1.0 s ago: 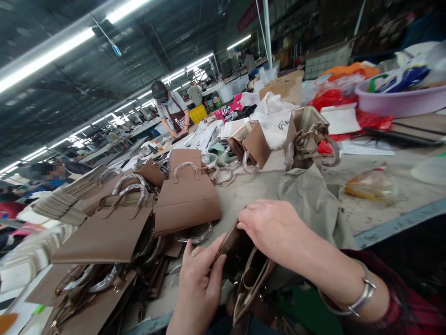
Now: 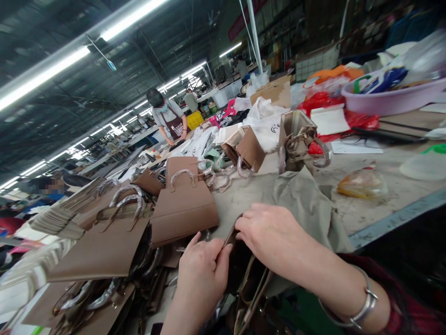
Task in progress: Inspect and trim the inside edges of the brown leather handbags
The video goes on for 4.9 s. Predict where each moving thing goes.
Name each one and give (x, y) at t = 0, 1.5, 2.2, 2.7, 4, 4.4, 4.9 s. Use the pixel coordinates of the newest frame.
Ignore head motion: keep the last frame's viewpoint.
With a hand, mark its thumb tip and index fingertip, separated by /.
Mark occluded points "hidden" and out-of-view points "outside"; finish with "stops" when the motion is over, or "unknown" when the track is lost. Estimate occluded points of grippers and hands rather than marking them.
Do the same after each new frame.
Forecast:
brown leather handbag: (249, 284) (257, 271) (263, 270) (260, 264) (260, 269) (264, 270) (268, 267)
left hand: (228, 246)/(224, 261) (240, 230)/(243, 234) (246, 228)/(249, 227) (244, 222)/(247, 213) (243, 226)/(248, 219) (244, 226)/(248, 216) (246, 226)/(248, 239)
right hand: (241, 230)/(245, 237) (261, 222)/(255, 222) (262, 217)/(253, 216) (270, 200)/(260, 182) (258, 221)/(257, 229) (263, 218)/(263, 227) (266, 211)/(267, 220)

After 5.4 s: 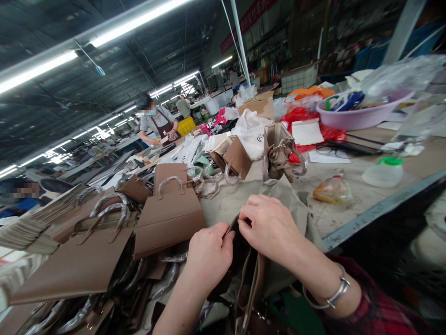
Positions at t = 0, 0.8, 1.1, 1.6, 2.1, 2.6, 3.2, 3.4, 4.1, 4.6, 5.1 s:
brown leather handbag: (245, 272) (248, 268) (249, 269) (247, 268) (245, 274) (244, 270) (249, 264) (252, 263) (254, 264) (253, 261) (244, 260)
left hand: (230, 233)/(230, 240) (235, 218)/(241, 214) (232, 219)/(240, 209) (233, 217)/(236, 221) (232, 233)/(230, 225) (234, 228)/(232, 212) (235, 223)/(241, 218) (236, 223)/(243, 220) (239, 217)/(239, 226) (235, 212)/(234, 222) (227, 212)/(228, 219)
right hand: (245, 217)/(246, 224) (250, 230)/(242, 202) (252, 229)/(244, 207) (253, 229)/(244, 208) (249, 227)/(244, 225) (243, 216)/(241, 224) (250, 211)/(248, 218) (252, 210)/(250, 216) (251, 211)/(248, 218) (250, 211)/(252, 202) (242, 334)/(244, 286)

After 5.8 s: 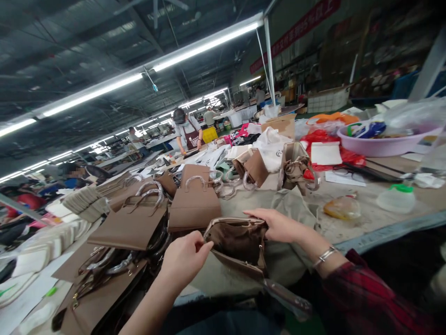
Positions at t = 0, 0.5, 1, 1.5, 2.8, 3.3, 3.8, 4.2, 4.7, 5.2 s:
brown leather handbag: (237, 248) (247, 242) (246, 244) (245, 241) (246, 242) (245, 240) (245, 241) (246, 241) (246, 238) (246, 237)
left hand: (208, 243)/(202, 252) (240, 228)/(241, 225) (242, 231)/(240, 236) (243, 224)/(237, 236) (242, 225)/(241, 238) (244, 225)/(239, 234) (244, 227)/(239, 237) (250, 234)/(249, 227) (238, 220)/(238, 225) (238, 216)/(237, 222)
right hand: (267, 232)/(242, 213) (260, 233)/(250, 221) (261, 225)/(244, 220) (263, 225)/(245, 221) (257, 227)/(240, 217) (256, 227)/(243, 221) (254, 228)/(249, 227) (254, 227)/(250, 227) (250, 220)/(243, 206) (249, 216)/(249, 220)

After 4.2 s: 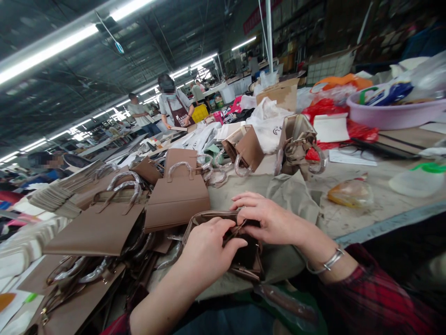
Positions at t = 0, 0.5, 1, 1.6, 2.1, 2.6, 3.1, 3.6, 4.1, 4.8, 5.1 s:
brown leather handbag: (236, 249) (235, 244) (236, 242) (234, 245) (232, 247) (230, 248) (235, 248) (235, 248) (236, 252) (243, 258) (245, 258)
left hand: (241, 239)/(240, 228) (226, 220)/(226, 226) (226, 215)/(225, 221) (227, 215)/(223, 221) (222, 213)/(220, 221) (221, 216)/(217, 222) (219, 214)/(216, 222) (219, 213)/(217, 220) (220, 214)/(217, 221) (215, 227)/(218, 223) (218, 218)/(217, 221)
right hand: (246, 229)/(242, 230) (242, 220)/(232, 202) (240, 216)/(240, 219) (235, 213)/(234, 216) (238, 213)/(237, 219) (230, 213)/(242, 221) (245, 217)/(260, 227) (237, 219)/(248, 221) (230, 219)/(241, 220) (240, 221)/(251, 228) (231, 222)/(242, 221)

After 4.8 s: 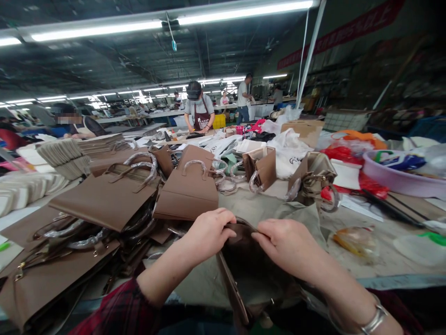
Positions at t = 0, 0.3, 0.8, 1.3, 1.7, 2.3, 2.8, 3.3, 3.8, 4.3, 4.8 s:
left hand: (231, 231)/(234, 229) (235, 223)/(232, 226) (223, 243)/(230, 212) (224, 233)/(233, 223) (232, 229)/(231, 231) (228, 227)/(229, 228) (226, 238)/(226, 220) (216, 232)/(225, 223) (221, 233)/(225, 223) stops
right hand: (257, 233)/(266, 243) (248, 232)/(258, 234) (253, 221)/(261, 229) (253, 222)/(259, 231) (252, 221)/(257, 227) (245, 217)/(252, 224) (236, 227)/(238, 228) (236, 228)/(239, 231) (237, 228)/(234, 228) (235, 228)/(233, 234) (237, 225)/(230, 230)

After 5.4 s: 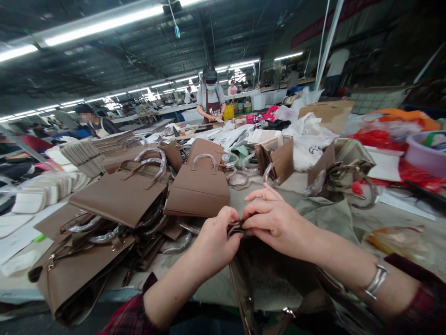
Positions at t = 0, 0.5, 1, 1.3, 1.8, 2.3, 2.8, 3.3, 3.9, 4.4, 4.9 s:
brown leather handbag: (268, 281) (270, 280) (269, 280) (271, 279) (276, 274) (272, 276) (272, 278) (273, 278) (279, 273) (278, 271) (275, 270)
left hand: (237, 235)/(241, 224) (242, 234)/(243, 237) (239, 232)/(241, 239) (239, 229)/(234, 240) (239, 229)/(239, 236) (242, 229)/(246, 234) (243, 232)/(246, 236) (244, 229)/(243, 237) (243, 226)/(241, 237) (242, 226)/(243, 235) (243, 228)/(245, 237)
right hand: (250, 227)/(245, 232) (251, 226)/(252, 236) (250, 219)/(250, 228) (247, 221)/(249, 228) (257, 220)/(259, 224) (257, 222)/(259, 226) (253, 224)/(255, 234) (254, 217)/(255, 228) (256, 220)/(260, 224) (260, 221)/(247, 206) (258, 221)/(249, 217)

